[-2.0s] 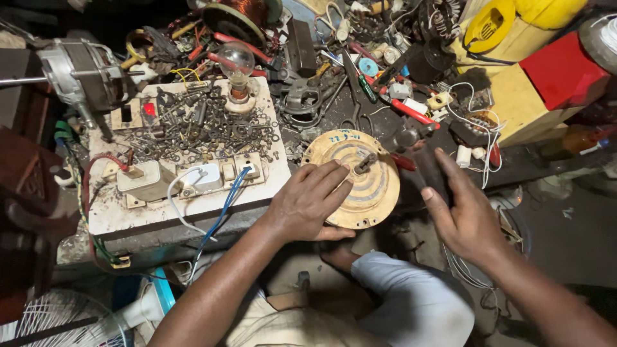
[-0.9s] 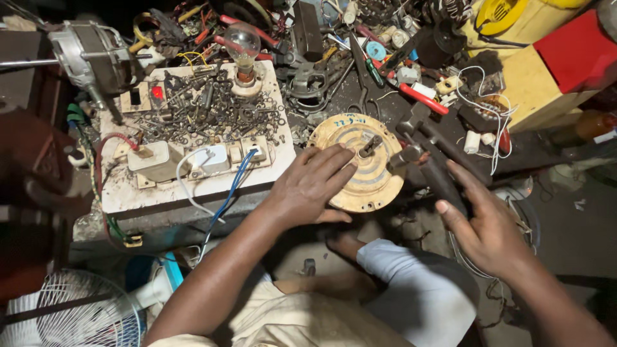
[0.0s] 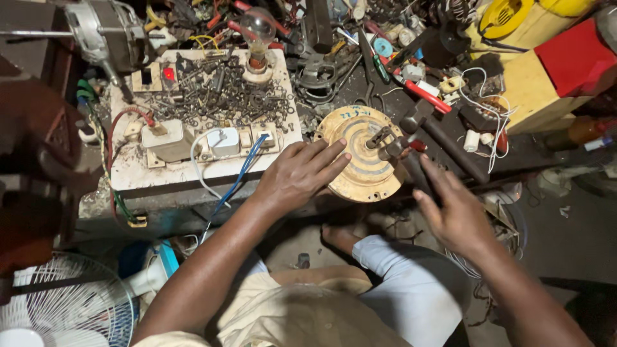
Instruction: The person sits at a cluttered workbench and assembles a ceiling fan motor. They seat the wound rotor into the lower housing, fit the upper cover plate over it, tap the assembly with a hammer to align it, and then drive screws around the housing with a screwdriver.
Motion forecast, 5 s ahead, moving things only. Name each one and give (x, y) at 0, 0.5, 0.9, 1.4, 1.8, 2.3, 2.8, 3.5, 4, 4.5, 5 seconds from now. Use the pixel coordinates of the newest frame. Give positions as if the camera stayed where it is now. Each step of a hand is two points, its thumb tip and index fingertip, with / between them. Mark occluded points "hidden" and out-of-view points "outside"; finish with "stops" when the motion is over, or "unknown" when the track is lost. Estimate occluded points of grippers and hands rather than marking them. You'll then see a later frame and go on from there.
cream ceiling fan motor: (361, 154) (362, 153) (364, 153) (362, 150) (362, 151) (366, 152) (370, 152) (391, 138) (389, 132) (382, 150) (380, 152)
black-handled hammer: (414, 169) (429, 159) (420, 119) (408, 102) stops
left hand: (328, 189)/(347, 153) (326, 181)/(346, 152) (328, 182)/(345, 151) (332, 191)/(343, 147) (335, 156)/(319, 121) (324, 145)/(324, 126) (343, 141)/(330, 108) (359, 126)/(356, 96) (353, 121)/(355, 94) (351, 129)/(350, 111) (350, 128)/(350, 110)
right hand: (419, 197)/(427, 157) (430, 184)/(444, 146) (429, 141)/(444, 109) (390, 167)/(409, 133) (363, 200)/(401, 139) (371, 184)/(398, 139) (371, 183)/(409, 138) (360, 176)/(426, 149) (359, 172)/(418, 136) (385, 171)/(408, 130) (392, 152)/(400, 142)

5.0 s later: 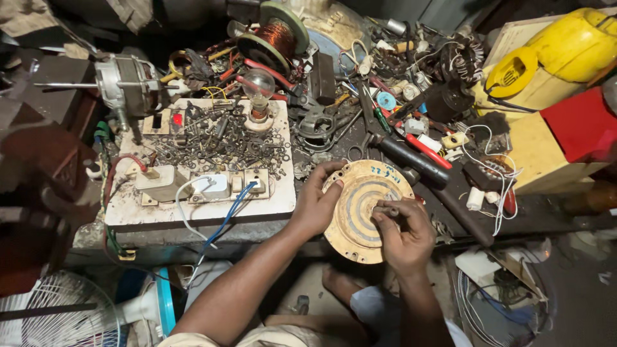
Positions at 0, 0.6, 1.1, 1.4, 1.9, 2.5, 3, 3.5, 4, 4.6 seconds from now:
cream ceiling fan motor: (368, 211) (367, 213) (348, 198) (353, 215) (356, 211) (355, 212) (359, 217) stops
green-handled screwdriver: (379, 116) (379, 116) (379, 116) (379, 116) (379, 116) (378, 97) (454, 226) (376, 273) (339, 262) (381, 270)
left hand: (340, 184)/(342, 166) (342, 189)/(343, 167) (322, 175)/(321, 147) (332, 185)/(333, 163) (346, 227)/(334, 175) (331, 217)/(331, 181) (331, 216)/(329, 182) stops
right hand: (378, 213)/(387, 204) (374, 216)/(384, 207) (356, 213)/(364, 204) (367, 212)/(368, 204) (382, 111)/(394, 99) (374, 102)/(384, 91) (453, 236)/(472, 229) (367, 283)/(387, 249) (335, 277)/(341, 233) (380, 270)/(397, 258)

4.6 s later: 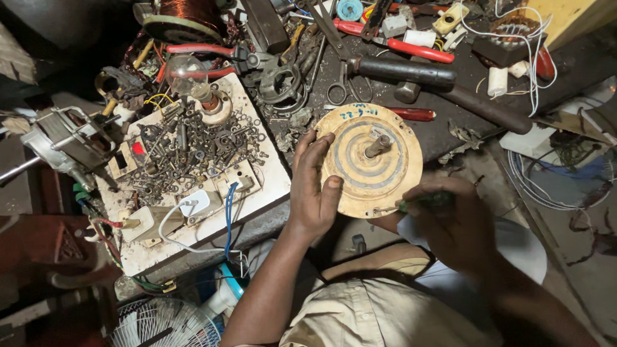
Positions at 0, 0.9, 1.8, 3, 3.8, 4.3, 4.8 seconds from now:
green-handled screwdriver: (413, 204) hidden hidden hidden hidden (408, 212) (418, 223)
left hand: (338, 176)/(325, 140) (336, 179)/(323, 141) (344, 180)/(328, 144) (341, 177)/(326, 140) (343, 177)/(328, 142) (340, 170)/(331, 142) (335, 171)/(336, 150)
right hand: (411, 207)/(426, 187) (341, 285)/(344, 211) (357, 255)/(345, 218) (353, 271)/(333, 227) (367, 253)/(351, 223) (403, 216)/(404, 201) (415, 226)/(413, 212)

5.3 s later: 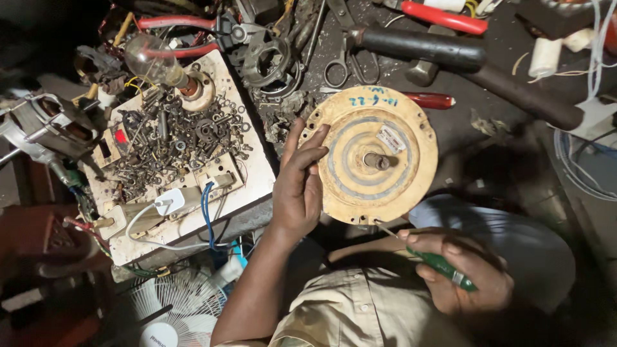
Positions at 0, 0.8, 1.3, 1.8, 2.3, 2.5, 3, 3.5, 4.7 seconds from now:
cream ceiling fan motor: (370, 155) (374, 152) (379, 147) (377, 150) (386, 152) (388, 150) (387, 142) (387, 145) (396, 124)
green-handled screwdriver: (430, 258) (437, 205) hidden hidden hidden hidden (453, 185) (447, 191) (480, 123)
left hand: (312, 165)/(324, 150) (318, 178)/(321, 139) (329, 176)/(327, 150) (317, 176)/(319, 150) (321, 176)/(317, 149) (328, 175)/(319, 149) (326, 172)/(320, 148) (329, 165)/(302, 133) (339, 152)/(306, 119)
right hand: (422, 261)/(451, 242) (422, 209)/(446, 178) (426, 196)/(438, 159) (414, 204)/(439, 163) (411, 215)/(455, 176) (415, 215)/(462, 172) (425, 192)/(451, 155) (418, 196)/(445, 160) (461, 127)/(454, 114)

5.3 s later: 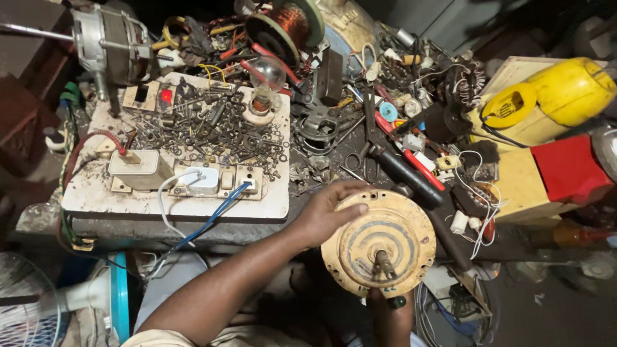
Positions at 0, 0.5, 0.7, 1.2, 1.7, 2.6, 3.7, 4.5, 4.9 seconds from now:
cream ceiling fan motor: (378, 243) (379, 254) (378, 251) (370, 236) (361, 240) (357, 239) stops
green-handled screwdriver: (396, 302) (389, 317) (391, 310) (393, 285) (440, 266) (383, 210) (384, 198) (378, 203) (365, 211)
left hand: (365, 208)/(368, 187) (364, 211)/(379, 201) (365, 211)/(379, 198) (352, 200)/(358, 185) (342, 206)/(350, 191) (340, 207)/(348, 191) (340, 205)/(347, 190) stops
right hand: (376, 288)/(385, 265) (366, 304)/(380, 277) (367, 299)/(383, 271) (372, 281)/(386, 259) (437, 276)/(443, 256) (385, 218)/(390, 199) (391, 207)/(395, 192) (378, 216)/(383, 193) (363, 220)/(368, 199)

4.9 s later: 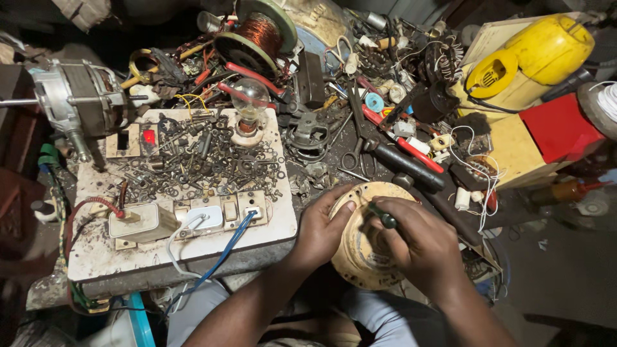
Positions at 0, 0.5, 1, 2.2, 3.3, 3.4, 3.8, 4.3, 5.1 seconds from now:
cream ceiling fan motor: (373, 235) (374, 233) (375, 234) (366, 230) (375, 237) (378, 239) (351, 224) (372, 216) (382, 232)
green-handled screwdriver: (381, 215) (428, 219) (416, 307) (413, 257) (425, 268) (424, 271) (358, 308) (434, 290) (395, 318)
left hand: (352, 205)/(352, 188) (346, 203)/(347, 186) (341, 213)/(333, 185) (329, 271)/(342, 182) (341, 274)/(340, 182) (348, 276)/(341, 180) (387, 229)/(348, 161) (396, 187)/(355, 145) (392, 232)/(383, 182)
right hand: (380, 224)/(382, 204) (431, 230)/(445, 215) (442, 319)/(438, 305) (381, 279)/(411, 217) (406, 288)/(415, 225) (417, 286)/(413, 227) (360, 272)/(349, 241) (437, 269)/(446, 244) (399, 344)/(408, 328)

